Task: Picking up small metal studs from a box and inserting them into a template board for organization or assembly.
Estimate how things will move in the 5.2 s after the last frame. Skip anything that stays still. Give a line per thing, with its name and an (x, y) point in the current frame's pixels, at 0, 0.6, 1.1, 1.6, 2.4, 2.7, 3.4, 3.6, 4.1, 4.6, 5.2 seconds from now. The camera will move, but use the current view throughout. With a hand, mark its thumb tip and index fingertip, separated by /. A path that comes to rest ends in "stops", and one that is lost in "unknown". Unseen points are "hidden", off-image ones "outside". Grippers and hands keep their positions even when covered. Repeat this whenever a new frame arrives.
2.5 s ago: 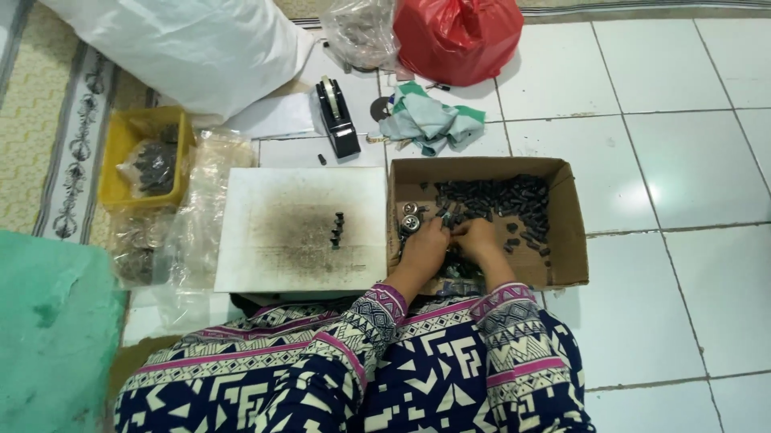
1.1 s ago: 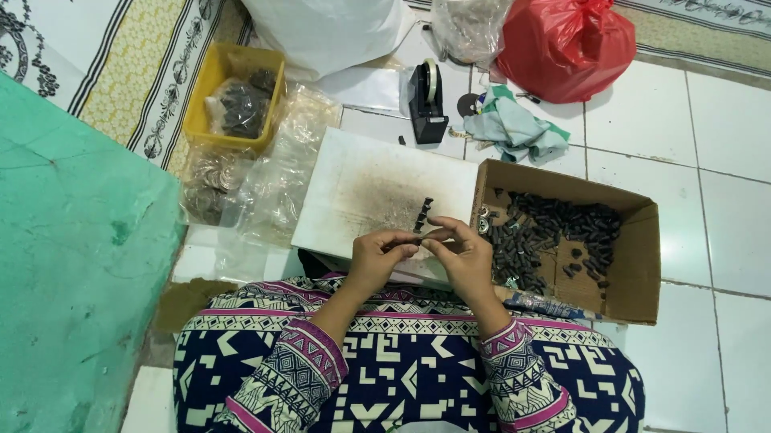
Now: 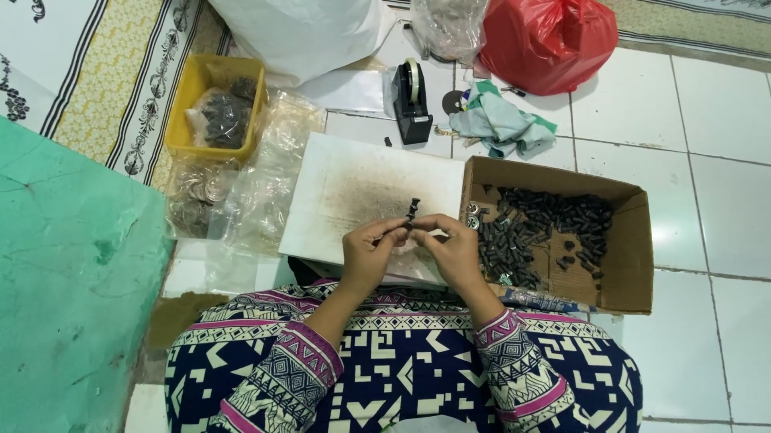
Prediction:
small black metal stud: (408, 225) (430, 188) (421, 190) stops
small black metal stud: hidden hidden hidden hidden hidden hidden (502, 236) (496, 236) (436, 264) (406, 266) (407, 271)
left hand: (403, 227)/(405, 218) (412, 194)/(416, 171) (408, 192)/(414, 172) (427, 206)/(431, 189) (523, 246)/(531, 236) (514, 242)/(520, 234) (522, 251)/(520, 244) (522, 256)/(520, 250) (448, 285)/(447, 273) (406, 282)/(408, 273) (400, 282)/(404, 275)
right hand: (412, 234)/(414, 222) (432, 191)/(434, 183) (428, 194)/(427, 184) (509, 193)/(514, 176) (542, 247)/(533, 243) (538, 244)/(531, 245) (528, 241)/(529, 236) (518, 248)/(522, 237) (458, 279)/(463, 246) (419, 277)/(427, 253) (411, 284)/(405, 262)

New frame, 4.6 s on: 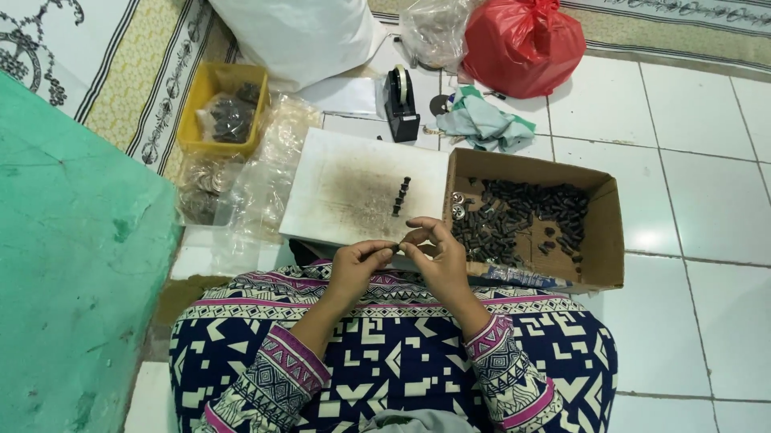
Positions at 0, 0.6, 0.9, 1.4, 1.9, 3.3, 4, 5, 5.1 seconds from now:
small black metal stud: (396, 248) (396, 253) (395, 238) (390, 219) (386, 206) stops
left hand: (392, 253)/(395, 246) (388, 257)/(392, 251) (384, 240)/(385, 231) (379, 219)/(379, 205) (372, 211)/(373, 189) (494, 240)/(504, 230) (499, 230)/(513, 219) (408, 260)/(404, 254) (404, 260)/(400, 253)
right hand: (402, 245)/(409, 223) (396, 254)/(389, 232) (395, 242)/(397, 217) (388, 220)/(390, 194) (387, 204)/(377, 180) (506, 235)/(508, 228) (520, 229)/(515, 233) (415, 256)/(415, 228) (409, 257)/(411, 227)

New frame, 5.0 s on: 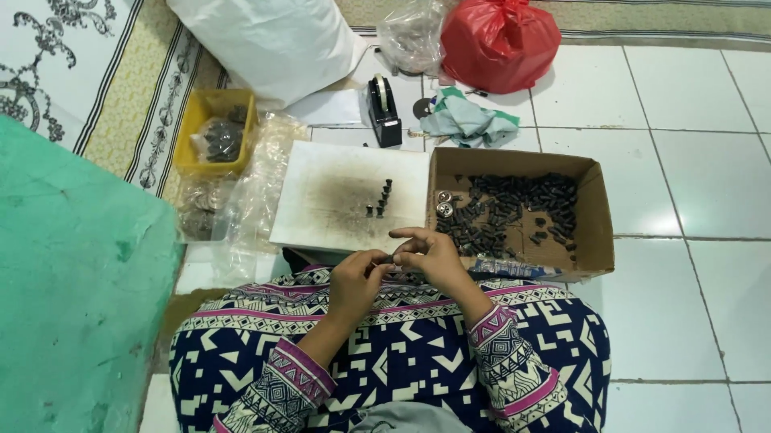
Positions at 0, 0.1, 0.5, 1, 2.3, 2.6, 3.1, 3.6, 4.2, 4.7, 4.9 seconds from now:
small black metal stud: (393, 257) (391, 259) (394, 249) (392, 259) (394, 249) (379, 229) (365, 214) (366, 209) stops
left hand: (390, 265)/(385, 259) (385, 264)/(381, 258) (379, 261)/(378, 253) (382, 263)/(382, 255) (383, 251)/(381, 243) (364, 231)/(364, 222) (348, 216)/(344, 192) (348, 218)/(344, 194) (386, 237)/(396, 232) (468, 237)/(476, 230) (469, 228)/(475, 224)
right hand: (396, 260)/(395, 233) (390, 262)/(391, 232) (393, 252)/(397, 224) (392, 258)/(386, 229) (388, 250)/(392, 231) (379, 231)/(380, 210) (365, 205)/(352, 184) (368, 204)/(354, 186) (508, 232)/(514, 218) (491, 237)/(493, 228) (488, 231)/(483, 228)

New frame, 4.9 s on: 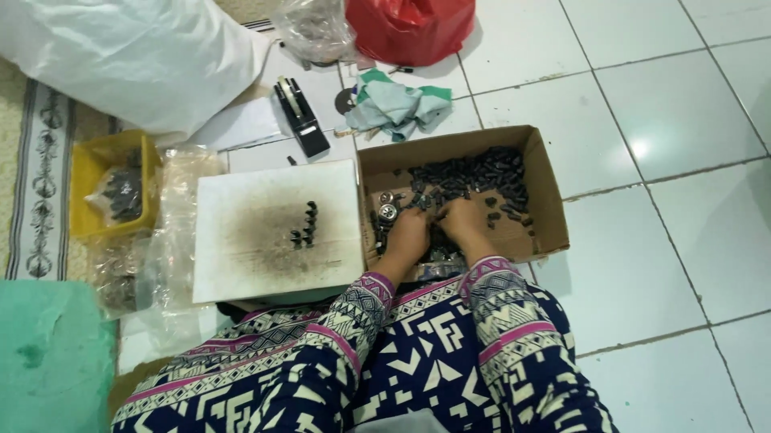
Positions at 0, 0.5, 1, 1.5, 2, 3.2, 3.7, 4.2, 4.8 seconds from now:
small black metal stud: hidden hidden (430, 213) (363, 259) (315, 300) (312, 301) (311, 298) (313, 305) (300, 288)
left hand: (422, 226)/(428, 220) (428, 231)/(430, 222) (429, 229)/(430, 213) (363, 271)/(359, 254) (315, 320)/(304, 296) (312, 307)/(308, 301) (308, 305)/(308, 298) (313, 310)/(312, 302) (298, 295)/(297, 283)
right hand: (446, 221)/(441, 218) (451, 214)/(449, 222) (440, 220)/(438, 217) (363, 261)/(374, 239) (319, 308)/(312, 287) (316, 304)/(316, 267) (316, 299)/(315, 267) (318, 309)/(301, 278) (307, 291)/(300, 264)

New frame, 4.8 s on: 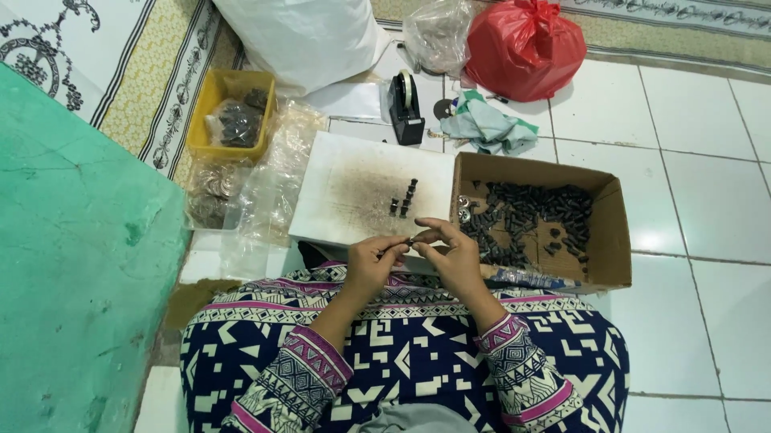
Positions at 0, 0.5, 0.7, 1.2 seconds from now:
small black metal stud: (410, 242) (405, 188) stops
left hand: (405, 247)/(406, 237) (391, 195)/(392, 176) stops
right hand: (416, 246)/(418, 221) (414, 190)/(408, 167) stops

